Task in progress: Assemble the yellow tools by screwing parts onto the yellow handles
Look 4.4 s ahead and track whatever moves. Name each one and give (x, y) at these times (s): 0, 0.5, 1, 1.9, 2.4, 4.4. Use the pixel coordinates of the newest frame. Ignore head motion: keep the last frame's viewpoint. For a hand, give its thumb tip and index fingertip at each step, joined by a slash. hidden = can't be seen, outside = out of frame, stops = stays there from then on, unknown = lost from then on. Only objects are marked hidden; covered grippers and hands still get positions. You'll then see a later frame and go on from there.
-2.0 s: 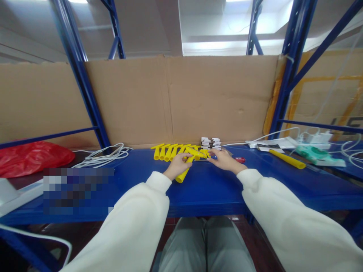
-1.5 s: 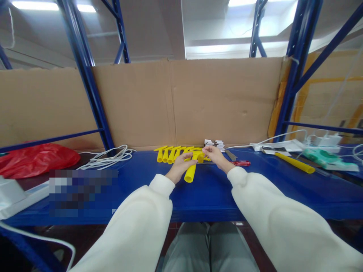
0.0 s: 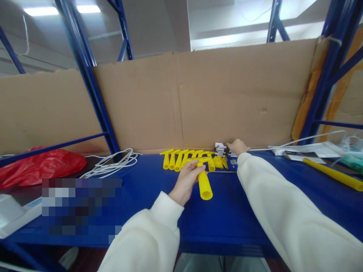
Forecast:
yellow-handled scraper: (204, 182) (204, 182) (204, 181) (203, 156) (202, 164) (197, 158)
black and white cardboard sleeve: (229, 145) (229, 146) (234, 142) (232, 136) (223, 145) (219, 158)
left hand: (206, 166)/(199, 160) (205, 167)/(199, 161) (206, 165)/(198, 160) (202, 144)/(197, 144) (200, 148)/(199, 150) (188, 152)/(175, 152)
right hand: (226, 144)/(232, 144) (228, 145)/(233, 145) (232, 141)/(239, 140) (239, 133)/(241, 140) (229, 145)/(237, 144) (224, 151)/(225, 151)

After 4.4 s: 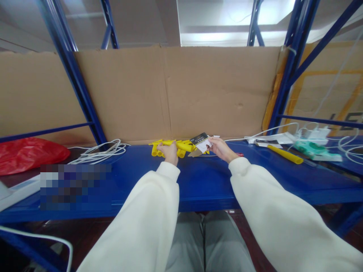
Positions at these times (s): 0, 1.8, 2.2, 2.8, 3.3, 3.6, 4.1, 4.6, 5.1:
yellow-handled scraper: (183, 147) hidden (205, 156) (209, 159) (211, 160) (213, 160) (214, 162) (211, 167) (210, 167)
black and white cardboard sleeve: (200, 144) (193, 146) (195, 144) (197, 142) (198, 141) (198, 143) (199, 144) (200, 147) (201, 147)

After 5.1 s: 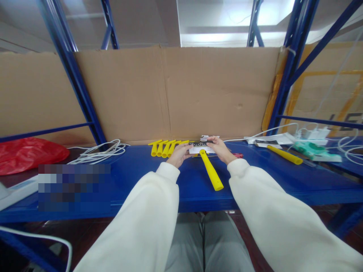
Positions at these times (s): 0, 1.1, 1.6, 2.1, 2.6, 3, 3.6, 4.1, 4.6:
yellow-handled scraper: (210, 168) (204, 171) (204, 165) (206, 165) (209, 163) (211, 161) (255, 140) (270, 155) (276, 154)
black and white cardboard sleeve: (201, 147) (201, 149) (196, 144) (191, 143) (191, 139) (191, 139) (238, 122) (260, 143) (263, 142)
left hand: (194, 146)/(193, 143) (198, 152)/(195, 144) (192, 148)/(188, 142) (191, 147)/(186, 141) (191, 143)/(185, 139) (189, 144)/(187, 140) (194, 145)/(189, 142) (195, 147)/(189, 143) (194, 148)/(190, 143)
right hand: (205, 144)/(208, 139) (204, 143)/(208, 140) (206, 140)/(209, 139) (195, 155)/(196, 147) (197, 152)/(194, 147) (198, 152)/(192, 148) (242, 133)/(237, 131) (261, 149)/(258, 147) (262, 150)/(259, 149)

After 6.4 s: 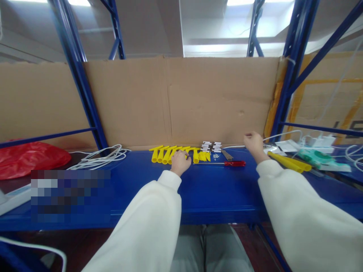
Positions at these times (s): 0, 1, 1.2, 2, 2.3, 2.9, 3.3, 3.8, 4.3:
yellow T-shaped handle: (196, 156) (196, 156) (196, 156) (194, 152) (193, 151) (193, 149) (194, 146) (200, 144) (214, 150)
left hand: (189, 158)/(190, 156) (189, 161)/(193, 155) (195, 162)/(199, 156) (195, 157)/(198, 153) (192, 153)/(194, 149) (191, 149)/(194, 146) (191, 148)/(194, 144) (190, 144)/(195, 142) (201, 151)/(204, 147)
right hand: (244, 137)/(243, 136) (236, 152)/(233, 150) (236, 152)/(233, 150) (236, 152)/(232, 150) (235, 152)/(232, 150) (235, 152)/(232, 150) (235, 152)/(231, 150) (230, 148)/(227, 149) (224, 150)/(224, 149)

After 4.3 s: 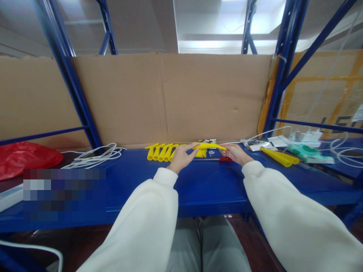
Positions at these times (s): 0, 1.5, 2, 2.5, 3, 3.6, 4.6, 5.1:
yellow T-shaped handle: (209, 147) (188, 156) (190, 157) (191, 157) (191, 159) stops
metal scraper blade: (222, 151) (222, 151) (222, 151) (222, 151) (222, 151) (223, 145) (206, 153) (200, 157)
red-handled screwdriver: (226, 159) (226, 159) (230, 159) (238, 157) (242, 157) stops
left hand: (196, 148)/(200, 144) (188, 158)/(195, 152) (188, 161)/(193, 155) (189, 162)/(193, 155) (189, 162)/(194, 156) (189, 164)/(195, 158) (192, 164)/(195, 161) (191, 164)/(197, 157)
right hand: (219, 146)/(219, 145) (215, 151)/(214, 152) (220, 159)/(220, 160) (229, 155)/(225, 157) (223, 152)/(227, 154) (224, 144)/(223, 147) (209, 156)/(212, 157) (207, 165)/(209, 166)

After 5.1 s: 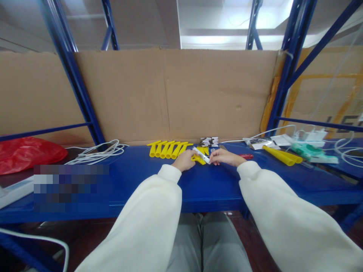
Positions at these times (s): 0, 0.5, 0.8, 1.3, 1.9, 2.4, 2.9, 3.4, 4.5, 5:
yellow T-shaped handle: (193, 158) (194, 158) (194, 157) (194, 158) (195, 159) (192, 162) (193, 161) (192, 158) (189, 162) (187, 162)
metal scraper blade: (201, 155) (204, 154) (204, 155) (205, 154) (207, 157) (212, 160) (211, 159) (200, 155) (203, 159) (203, 160)
small yellow clamp plate: hidden hidden hidden hidden hidden hidden hidden (206, 151) (207, 150) (212, 146)
left hand: (193, 162)/(198, 155) (194, 160)/(201, 154) (195, 159)/(202, 152) (196, 160)/(204, 154) (198, 161)/(206, 155) (201, 163)/(210, 160) (202, 163)/(209, 158) (194, 159)/(199, 154) (196, 163)/(201, 157) (196, 163)/(201, 157)
right hand: (209, 163)/(210, 163) (209, 164)/(210, 165) (210, 164)/(211, 166) (209, 164)/(210, 165) (207, 162)/(212, 163) (205, 153)/(210, 155) (205, 149)/(210, 154) (220, 150)/(217, 152) (210, 151)/(210, 150) (216, 139)/(216, 141)

